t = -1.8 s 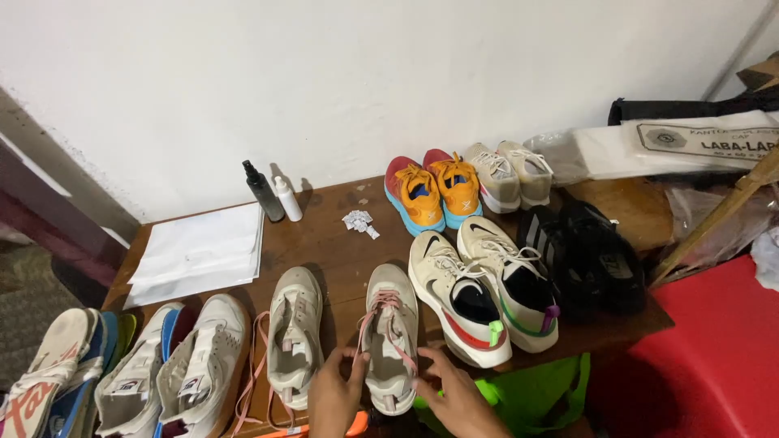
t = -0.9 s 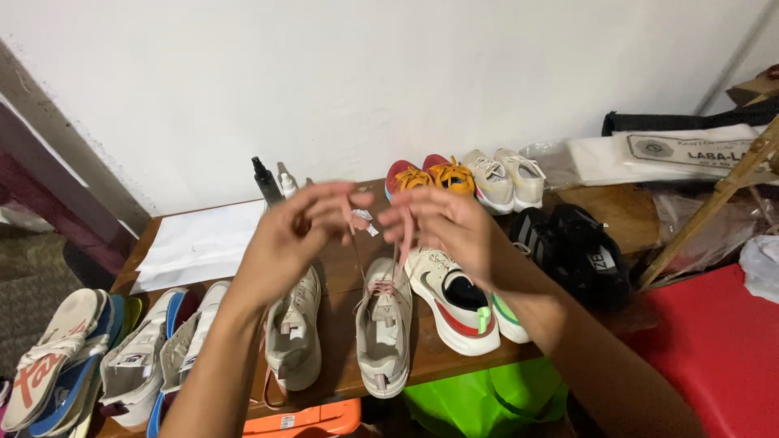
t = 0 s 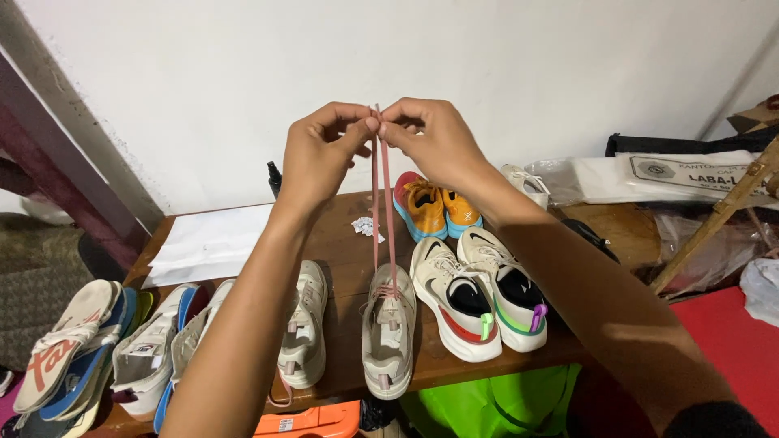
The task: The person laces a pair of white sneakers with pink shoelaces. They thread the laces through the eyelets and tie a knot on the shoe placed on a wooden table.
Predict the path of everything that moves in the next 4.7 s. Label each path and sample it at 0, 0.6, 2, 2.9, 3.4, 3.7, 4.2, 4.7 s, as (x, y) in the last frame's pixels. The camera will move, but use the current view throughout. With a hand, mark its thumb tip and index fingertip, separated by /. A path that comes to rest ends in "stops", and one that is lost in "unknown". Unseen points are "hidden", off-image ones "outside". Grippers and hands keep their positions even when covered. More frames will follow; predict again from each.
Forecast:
off-white sneaker with pink laces: (388, 331) (386, 331) (392, 332) (387, 326) (358, 240) (371, 245) (381, 244) (389, 239)
pink shoelace: (385, 231) (393, 330) (394, 318) (394, 318) (358, 253) (370, 259) (382, 255) (387, 249)
left hand: (376, 120)/(375, 116) (373, 326)/(350, 300) (381, 327)/(374, 315) (374, 315)/(376, 323) (349, 266)/(334, 233) (362, 264)/(357, 234) (380, 265)/(380, 260) (384, 261)/(388, 249)
right hand: (383, 125)/(373, 128) (484, 426)/(468, 412) (528, 328)/(523, 329) (442, 302)/(433, 298) (376, 262)/(390, 239) (384, 282)/(390, 238) (390, 287)/(398, 243) (393, 288)/(397, 247)

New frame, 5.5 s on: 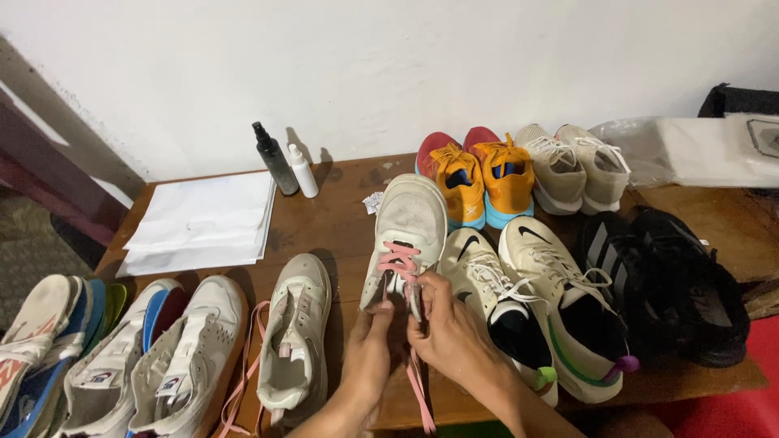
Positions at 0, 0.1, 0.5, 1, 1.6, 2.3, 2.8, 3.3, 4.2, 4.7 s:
off-white sneaker with pink laces: (402, 255) (402, 255) (402, 260) (401, 265) (407, 265) (408, 257) (402, 261) (393, 312) (410, 348) (410, 348)
pink shoelace: (399, 265) (399, 266) (397, 272) (394, 283) (397, 283) (403, 277) (398, 278) (394, 294) (396, 312) (402, 311)
left hand: (386, 307)/(397, 307) (382, 297)/(377, 306) (391, 284)/(420, 297) (388, 294)/(400, 298) (409, 302)/(409, 269) (412, 305)/(416, 300) (406, 312)/(410, 311) (385, 315)/(386, 334) (398, 312)/(396, 337) (388, 312)/(375, 338)
right hand: (416, 317)/(420, 282) (416, 318)/(425, 282) (416, 325)/(418, 294) (410, 331)/(419, 297) (404, 335)/(417, 299) (415, 330)/(426, 294) (419, 329)/(422, 295) (427, 320)/(425, 298) (410, 310)/(394, 305) (415, 325)/(416, 307)

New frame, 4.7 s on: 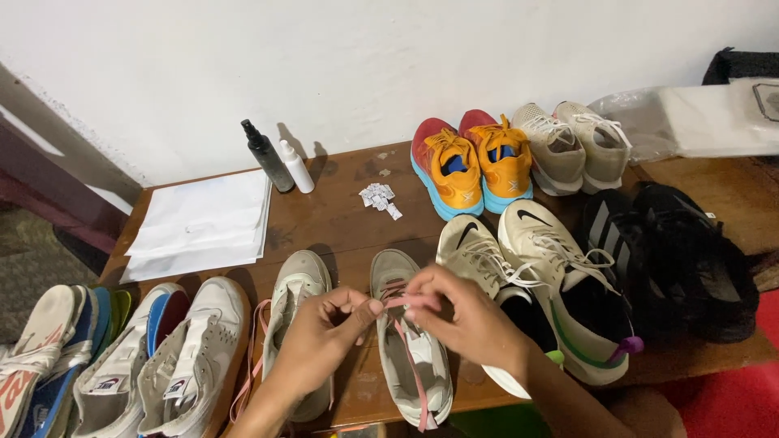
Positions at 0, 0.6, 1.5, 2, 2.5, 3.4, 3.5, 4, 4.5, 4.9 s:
off-white sneaker with pink laces: (410, 338) (410, 338) (410, 338) (410, 338) (410, 338) (410, 338) (410, 338) (400, 324) (396, 315) (380, 312)
pink shoelace: (399, 302) (402, 301) (409, 288) (434, 293) (384, 265) (426, 248) (438, 293) (436, 389) (442, 342) (419, 315)
left hand: (381, 305)/(369, 332) (367, 313)/(374, 328) (363, 294)/(371, 311) (420, 412)/(429, 397) (330, 144)/(337, 102) outside (405, 436)/(456, 365) (385, 318)/(375, 318) (371, 330)/(380, 320) (405, 361)/(405, 356)
right hand: (409, 315)/(410, 298) (415, 314)/(406, 285) (459, 283)/(444, 263) (507, 248)/(497, 239) (378, 86)/(365, 106) (436, 103)/(423, 113) (489, 124)/(479, 136) (555, 289)/(549, 278) (551, 295)/(552, 292) (451, 276)/(435, 268)

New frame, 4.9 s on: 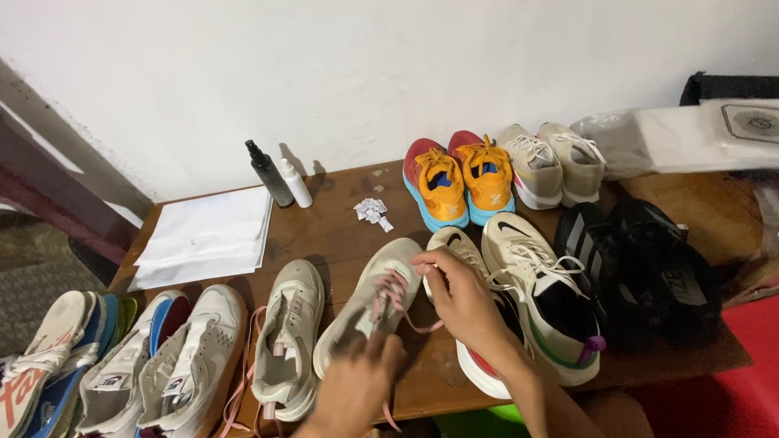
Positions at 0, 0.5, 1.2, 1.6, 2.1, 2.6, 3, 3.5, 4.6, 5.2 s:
off-white sneaker with pink laces: (370, 311) (364, 305) (371, 302) (364, 294) (385, 302) stops
pink shoelace: (398, 304) (391, 294) (386, 292) (385, 309) (394, 318) (387, 295) (391, 315) (393, 324) (373, 331) (382, 309)
left hand: (389, 354)/(389, 348) (368, 305)/(362, 306) (345, 286)/(375, 283) (343, 314)/(349, 352) (353, 305)/(400, 327) (349, 299)/(393, 308) (354, 305)/(400, 309) (363, 316)/(389, 328) (368, 317)/(394, 321) (369, 305)/(396, 306)
right hand: (427, 269)/(414, 263) (466, 252)/(459, 229) (435, 268)/(425, 254) (402, 304)/(398, 294) (407, 302)/(402, 288) (401, 287)/(397, 274) (394, 304)/(386, 289) (396, 301)/(385, 294) (392, 318)/(371, 307) (381, 297)/(382, 291)

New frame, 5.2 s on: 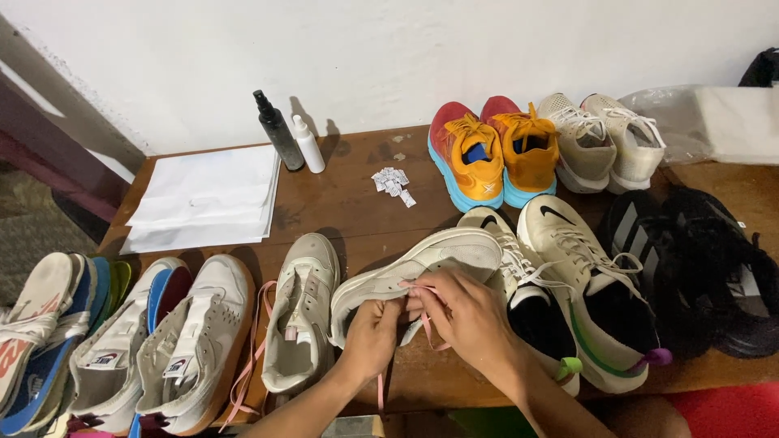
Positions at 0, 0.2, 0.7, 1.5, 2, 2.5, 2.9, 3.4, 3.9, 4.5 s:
pink shoelace: (420, 305) (416, 303) (416, 303) (425, 311) (420, 302) (413, 295) (412, 292) (407, 300) (407, 296) (416, 299)
left hand: (400, 297)/(430, 299) (391, 292)/(411, 298) (395, 288)/(426, 297) (408, 310)/(405, 341) (403, 303)/(425, 301) (390, 296)/(387, 326) (393, 296)/(391, 330) (406, 333)/(391, 358) (406, 305)/(381, 334) (400, 288)/(404, 301)
right hand: (419, 291)/(421, 285) (420, 287)/(410, 276) (422, 287)/(417, 280) (432, 285)/(417, 280) (417, 295)/(412, 272) (421, 299)/(424, 302) (419, 294)/(417, 299) (415, 305)/(423, 310) (417, 303)/(417, 304) (421, 285)/(420, 290)

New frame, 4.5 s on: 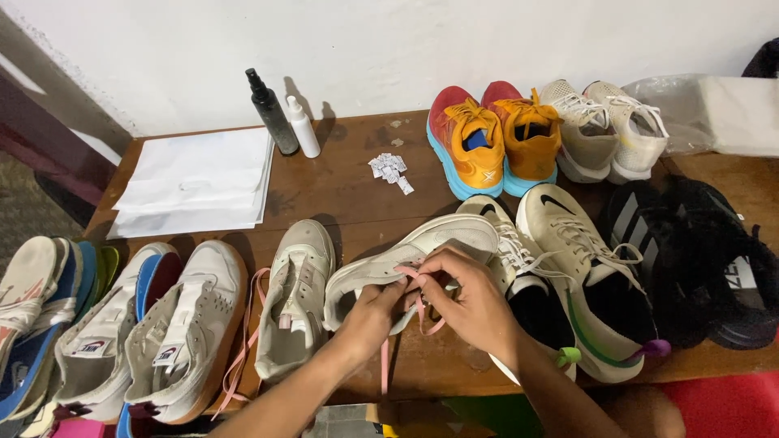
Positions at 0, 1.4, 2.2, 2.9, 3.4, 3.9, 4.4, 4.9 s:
left hand: (398, 278)/(402, 291) (405, 302)/(395, 332) (389, 297)/(414, 299) (397, 291)/(414, 313) (399, 308)/(406, 294) (395, 301)/(391, 318) (388, 315)/(385, 334) (396, 288)/(416, 297)
right hand: (421, 276)/(419, 281) (415, 290)/(414, 293) (416, 299)/(420, 300) (415, 298)/(415, 299) (416, 289)/(420, 289) (420, 289)/(420, 289) (416, 292)/(415, 291) (416, 294)/(412, 290)

